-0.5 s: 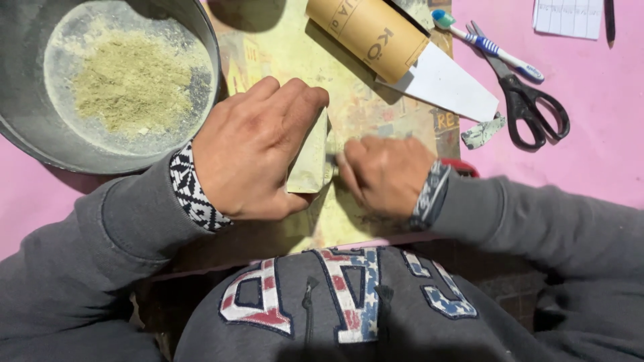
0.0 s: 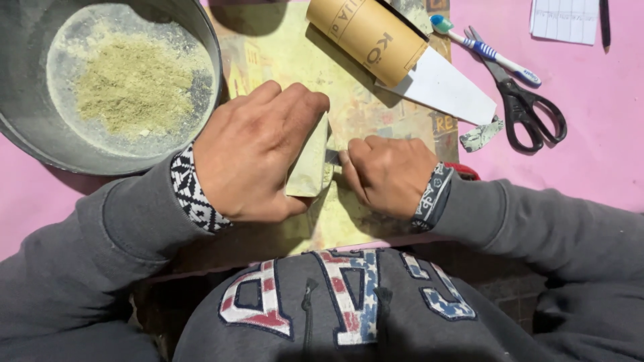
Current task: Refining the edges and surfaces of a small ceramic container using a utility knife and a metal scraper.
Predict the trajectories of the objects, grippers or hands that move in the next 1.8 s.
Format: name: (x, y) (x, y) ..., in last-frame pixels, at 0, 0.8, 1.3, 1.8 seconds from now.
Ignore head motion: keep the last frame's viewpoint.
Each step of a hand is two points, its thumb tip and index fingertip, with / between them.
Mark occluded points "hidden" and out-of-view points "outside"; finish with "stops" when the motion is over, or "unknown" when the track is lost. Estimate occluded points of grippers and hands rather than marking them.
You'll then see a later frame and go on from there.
red-handled utility knife: (402, 165) (397, 164) (395, 167) (398, 179)
right hand: (342, 159)/(363, 157) (335, 158)/(356, 160) (340, 157)/(359, 159) (339, 172)/(360, 173)

